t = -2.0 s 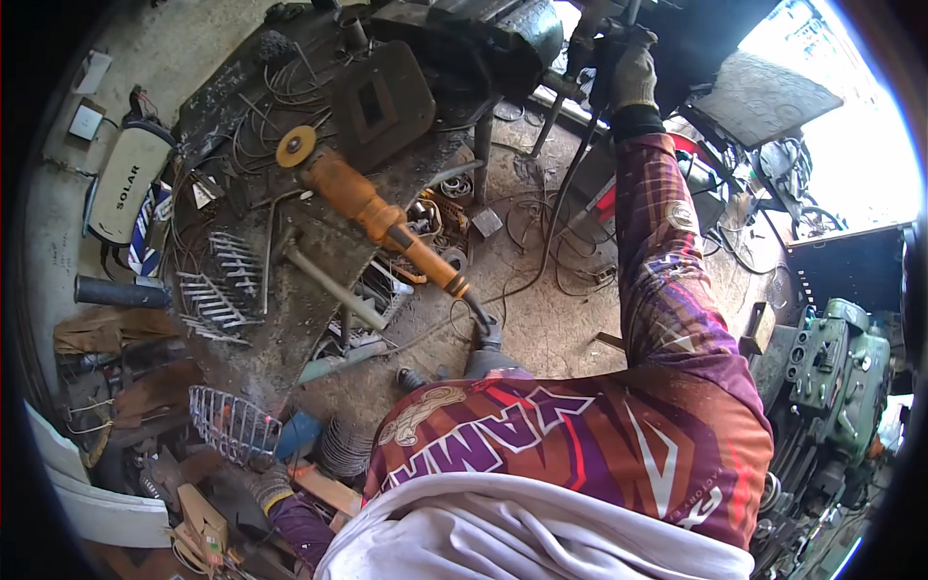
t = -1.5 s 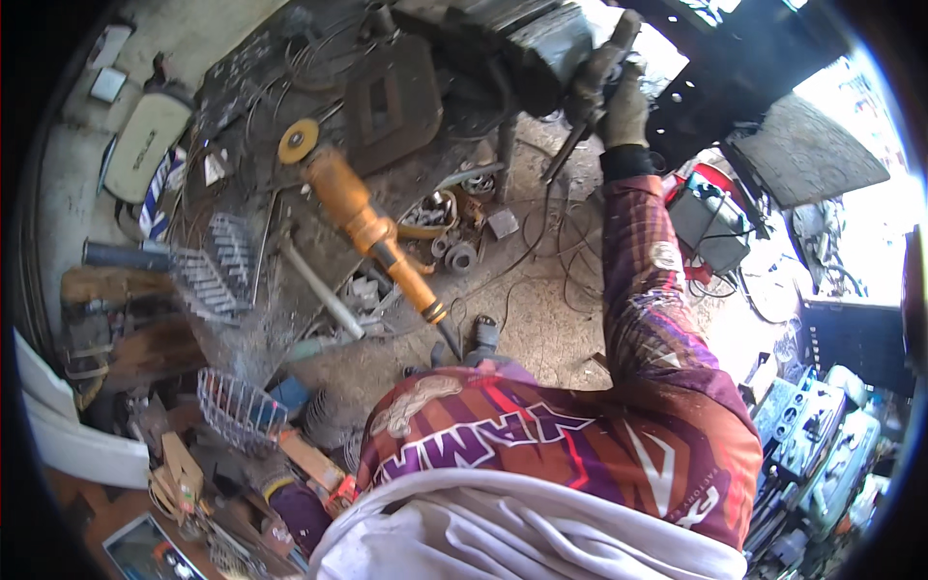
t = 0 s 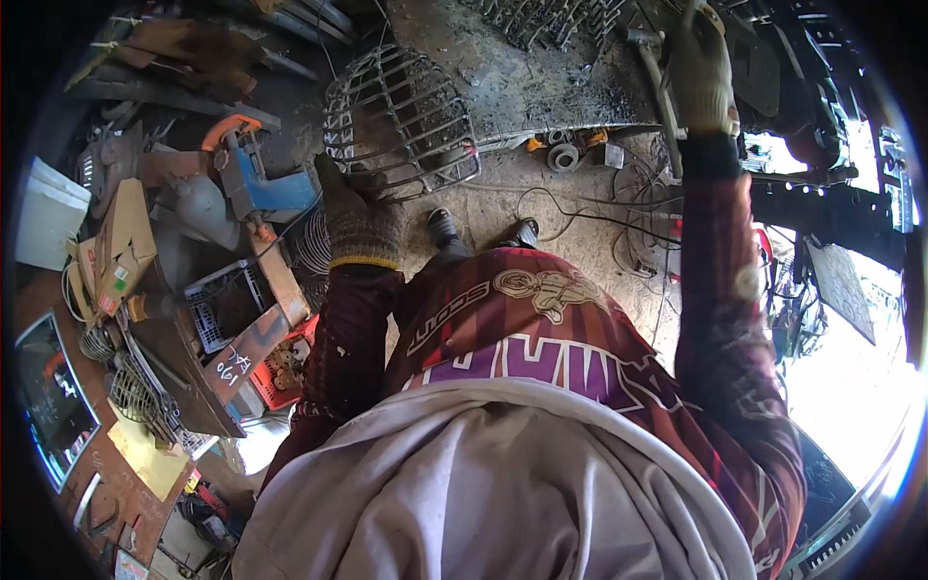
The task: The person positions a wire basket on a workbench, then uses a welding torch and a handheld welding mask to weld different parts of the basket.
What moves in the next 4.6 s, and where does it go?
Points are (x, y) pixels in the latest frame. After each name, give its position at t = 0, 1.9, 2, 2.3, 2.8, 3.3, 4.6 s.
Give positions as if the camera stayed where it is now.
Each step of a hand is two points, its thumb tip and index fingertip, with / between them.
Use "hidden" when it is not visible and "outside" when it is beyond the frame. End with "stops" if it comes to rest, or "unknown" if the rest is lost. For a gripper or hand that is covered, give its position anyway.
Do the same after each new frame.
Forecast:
domed wire basket: (397, 122) (427, 108) stops
metal chipping hammer: hidden (585, 99) (585, 98) (568, 91) (573, 85) (546, 99) (548, 84)
left hand: (322, 152)/(345, 156) (372, 162)/(395, 168) stops
right hand: (680, 24)/(670, 13) (600, 160)/(586, 146) (596, 163)/(581, 149) (581, 153)/(560, 146) (570, 155)/(557, 146) (563, 156)/(552, 149) (558, 149)/(552, 142)

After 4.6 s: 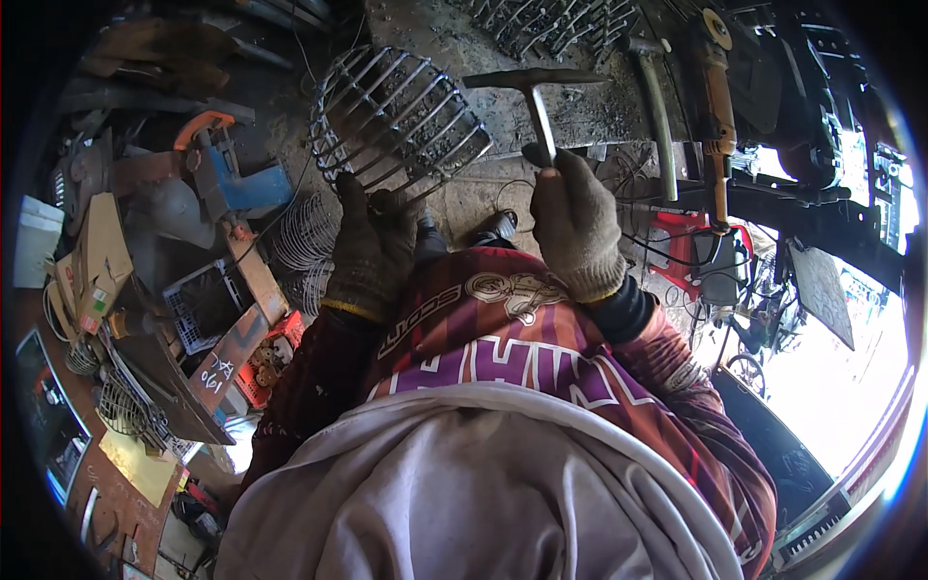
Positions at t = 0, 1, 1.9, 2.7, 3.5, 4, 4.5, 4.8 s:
domed wire basket: (397, 122) (366, 124) (345, 122) stops
metal chipping hammer: (535, 101) (495, 127) (470, 153) (536, 104) (491, 116) (516, 116) (492, 117) (483, 125)
left hand: (347, 180)/(373, 185) (296, 170)/(317, 187) (283, 160)/(292, 180) (282, 159)/(295, 181) (275, 161)/(295, 182) (281, 162)/(299, 187) (281, 166)/(299, 181) (283, 165)/(300, 175)
right hand: (543, 175)/(535, 164) (530, 173)/(528, 136) (503, 182)/(498, 146) (528, 174)/(509, 163) (518, 176)/(506, 165) stops

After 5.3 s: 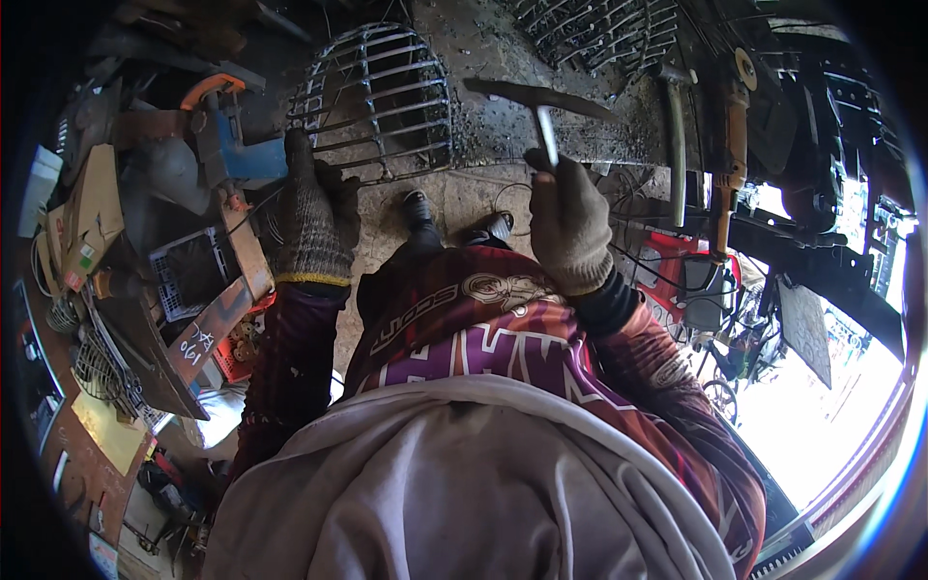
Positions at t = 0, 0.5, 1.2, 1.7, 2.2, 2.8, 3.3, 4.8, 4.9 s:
domed wire basket: (371, 101) (376, 102) (373, 102) (376, 101) (377, 100) (356, 104) (365, 115) (336, 106) (336, 105)
metal chipping hammer: (542, 116) (519, 122) (503, 104) (501, 96) (521, 86) (554, 83) (528, 118) (515, 132) (500, 141)
left hand: (298, 138)/(313, 152) (299, 139)/(315, 159) (299, 137)/(315, 157) (298, 139)/(318, 151) (300, 149)/(314, 135) (266, 138)/(286, 138) (285, 139)/(295, 153) (249, 103)/(250, 102) (247, 100)/(248, 97)
right hand: (535, 180)/(538, 168) (525, 184)/(534, 165) (514, 166)/(524, 145) (518, 168)/(529, 145) (522, 162)/(530, 150) (537, 161)/(534, 141) (521, 183)/(526, 161) (546, 165)/(540, 126) (533, 165)/(525, 125)

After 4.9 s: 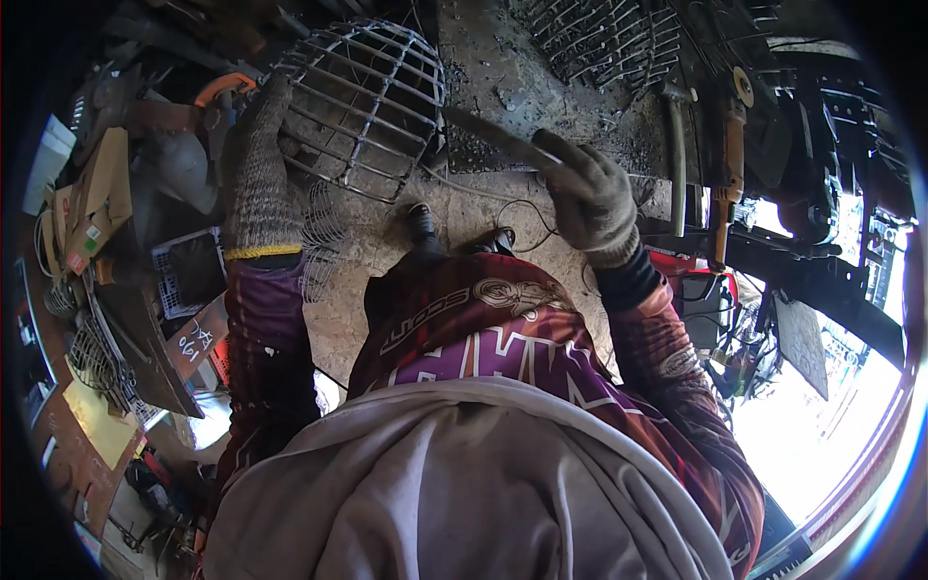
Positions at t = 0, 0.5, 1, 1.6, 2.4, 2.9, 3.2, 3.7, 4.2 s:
domed wire basket: (360, 106) (314, 156) (430, 90) (447, 89) (440, 86) (444, 87) (444, 86) (438, 86) (429, 85)
metal chipping hammer: (515, 148) (556, 141) (578, 175) (547, 200) (581, 182) (535, 173) (529, 176) (581, 156) (575, 132)
left hand: (275, 92)/(274, 91) (246, 120)/(264, 116) (336, 6)/(342, 23) (391, 8)/(395, 14) (373, 20)/(370, 15) (388, 9)/(388, 13) (393, 7)/(391, 7) (373, 24)/(373, 19) (364, 38)/(362, 30)
right hand: (545, 171)/(539, 133) (568, 179)/(568, 146) (596, 211)/(597, 179) (571, 228)/(578, 192) (589, 213)/(603, 178) (565, 206)/(573, 170) (563, 202)/(571, 168) (587, 193)/(602, 162) (577, 185)/(589, 156)

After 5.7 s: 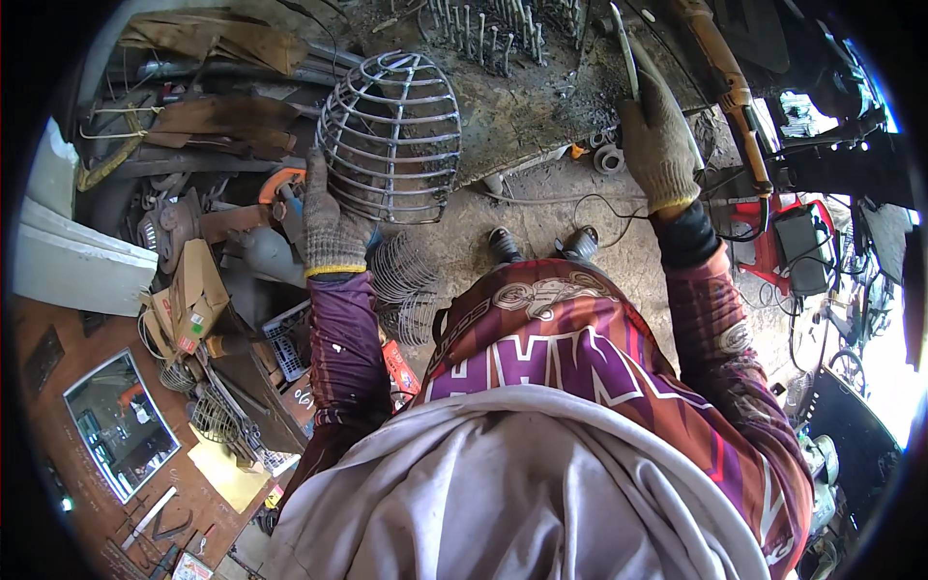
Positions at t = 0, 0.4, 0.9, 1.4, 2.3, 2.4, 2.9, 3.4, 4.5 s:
domed wire basket: (389, 138) (394, 138) (396, 121) (395, 113) (406, 111) (405, 113) (408, 122) (428, 124) (421, 127)
metal chipping hammer: (626, 55) (604, 43) (629, 45) (627, 20) (626, 21) (628, 21) (654, 114) (553, 131) (548, 116)
left hand: (318, 153)/(338, 143) (329, 150)/(340, 141) (297, 141)/(316, 135) (299, 142)/(320, 126) (306, 147)/(322, 131) (309, 146)/(327, 131) (338, 149)/(352, 132) (366, 162)/(378, 145) (364, 163)/(375, 150)
right hand: (630, 99)/(633, 74) (617, 96)/(620, 71) (630, 92)/(633, 71) (630, 61)/(636, 42) (605, 80)/(623, 55) (617, 69)/(630, 51) (635, 183)/(627, 162) (574, 210)/(581, 183) (555, 201)/(565, 167)

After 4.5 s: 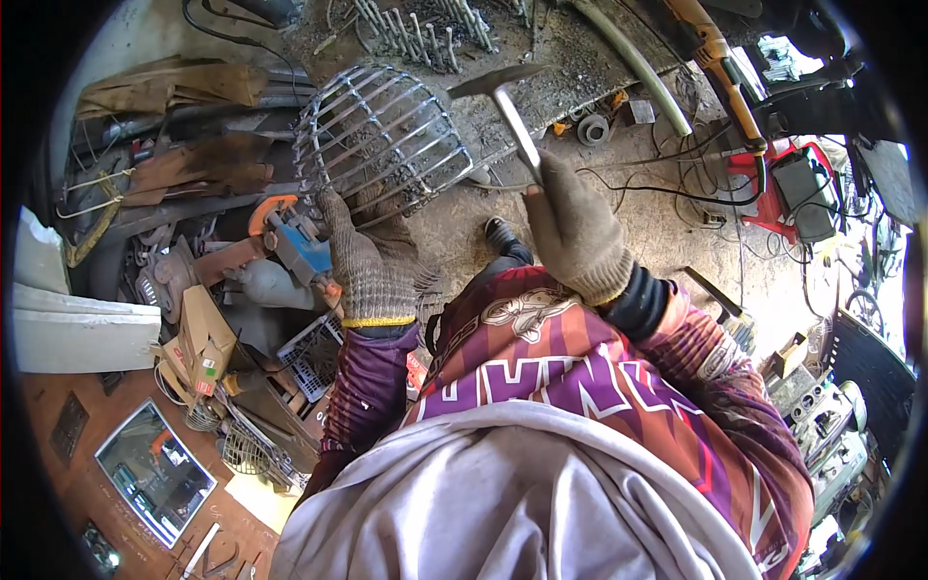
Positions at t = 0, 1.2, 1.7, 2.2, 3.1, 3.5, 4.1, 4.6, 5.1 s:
domed wire basket: (381, 144) (379, 142) (376, 144) (368, 147) (342, 154) (351, 161) (358, 135) stops
metal chipping hammer: (508, 107) (517, 121) (485, 128) (467, 131) (571, 95) (610, 94) (550, 119) (508, 129) (524, 124)
left hand: (330, 193)/(340, 176) (339, 198)/(355, 181) (339, 198)/(353, 180) (348, 207)/(347, 189) (299, 217)/(311, 207) (278, 212)/(289, 210) (308, 170)/(311, 167) (302, 169)/(309, 160) (306, 168)/(311, 156)
right hand: (531, 198)/(536, 159) (548, 209)/(551, 165) (540, 203)/(536, 159) (515, 192)/(508, 157) (582, 166)/(579, 153) (611, 153)/(602, 148) (581, 187)/(572, 165) (545, 198)/(541, 171) (546, 203)/(542, 171)

